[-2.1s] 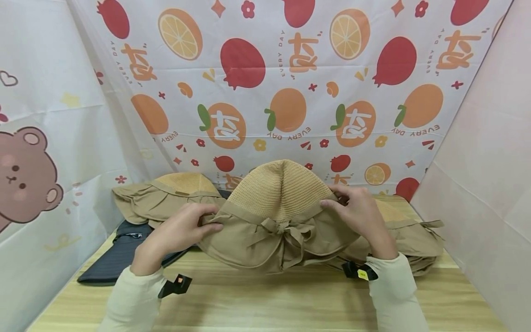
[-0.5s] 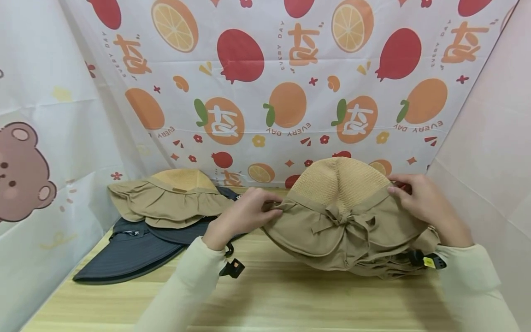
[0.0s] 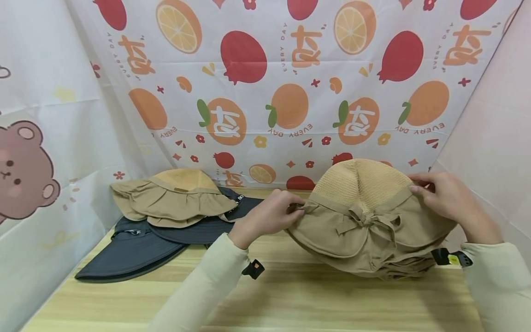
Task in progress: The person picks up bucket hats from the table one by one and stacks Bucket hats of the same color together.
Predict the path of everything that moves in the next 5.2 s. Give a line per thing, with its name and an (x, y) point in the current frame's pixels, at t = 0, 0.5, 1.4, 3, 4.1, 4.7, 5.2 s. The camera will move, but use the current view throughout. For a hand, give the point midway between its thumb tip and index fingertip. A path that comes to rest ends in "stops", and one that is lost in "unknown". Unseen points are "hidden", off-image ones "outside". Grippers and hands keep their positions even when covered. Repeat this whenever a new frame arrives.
khaki straw-top hat with bow: (363, 216) (377, 218) (393, 219) (382, 218) (373, 224) (374, 223) (378, 220)
left hand: (292, 212) (305, 215) (325, 219) (327, 209) (343, 240) (335, 233) (261, 204)
right hand: (395, 184) (408, 185) (418, 187) (384, 199) (355, 211) (355, 210) (342, 207)

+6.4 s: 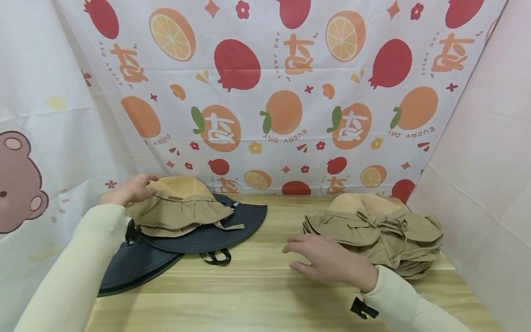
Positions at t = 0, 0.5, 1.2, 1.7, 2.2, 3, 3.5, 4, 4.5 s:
khaki straw-top hat with leather patch: (174, 205) (177, 204) (180, 209) (181, 208) (201, 206) (246, 227) (260, 229) (261, 231) (267, 231)
right hand: (273, 262) (276, 260) (280, 260) (283, 260) (284, 256) (289, 225) (295, 234) (299, 228) (306, 217)

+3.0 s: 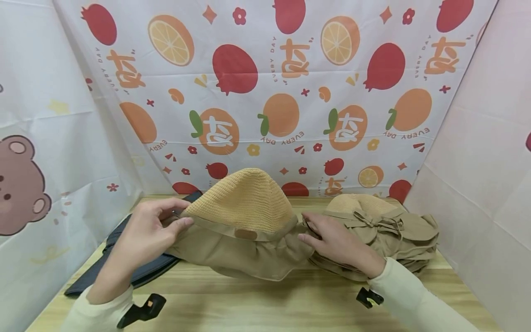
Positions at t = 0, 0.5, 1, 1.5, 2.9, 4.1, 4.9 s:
khaki straw-top hat with leather patch: (243, 225) (256, 228) (258, 229) (264, 230) (304, 213) (374, 190) (377, 216)
left hand: (181, 217) (192, 217) (196, 221) (201, 217) (238, 204) (311, 181) (317, 201)
right hand: (286, 225) (292, 234) (296, 228) (303, 217) (340, 195) (407, 171) (407, 203)

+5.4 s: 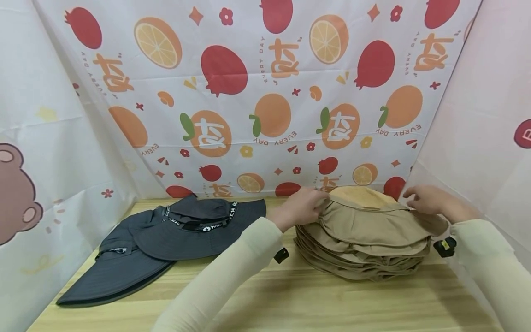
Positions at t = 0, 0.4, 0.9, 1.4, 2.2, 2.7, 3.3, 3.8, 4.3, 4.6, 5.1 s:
khaki straw-top hat with leather patch: (370, 218) (364, 219) (361, 222) (359, 225) (360, 226) (360, 226) (359, 226) (359, 217) stops
left hand: (314, 204) (339, 222) (338, 232) (336, 233) (335, 233) (335, 233) (334, 234) (314, 239) (270, 245) (259, 248) (252, 243)
right hand: (389, 201) (357, 215) (354, 223) (352, 224) (353, 225) (357, 226) (358, 225) (337, 214) (286, 243) (263, 248) (267, 243)

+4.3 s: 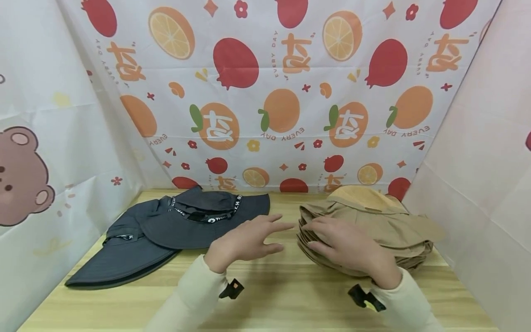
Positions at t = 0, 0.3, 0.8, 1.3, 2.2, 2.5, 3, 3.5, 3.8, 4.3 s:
dark bucket hat with lettered band: (204, 214) (204, 214) (204, 214) (204, 214) (208, 215) (207, 215) (208, 216) (204, 218) (201, 228) (212, 242)
left hand: (275, 239) (265, 241) (258, 236) (234, 215) (161, 211) (160, 215) (161, 208) (153, 212) (147, 218) (150, 227)
right hand: (291, 237) (269, 241) (272, 237) (274, 238) (273, 242) (272, 243) (271, 243) (270, 242) (268, 237) (263, 223)

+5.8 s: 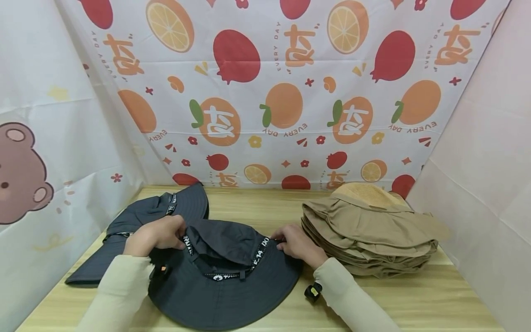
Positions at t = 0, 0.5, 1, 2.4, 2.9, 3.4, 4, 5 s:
dark bucket hat with lettered band: (141, 221) (141, 221) (141, 221) hidden hidden hidden (143, 183) (188, 205)
right hand: (260, 244) (259, 245) (259, 241) (258, 241) (258, 241) (257, 241) (252, 238) (256, 209)

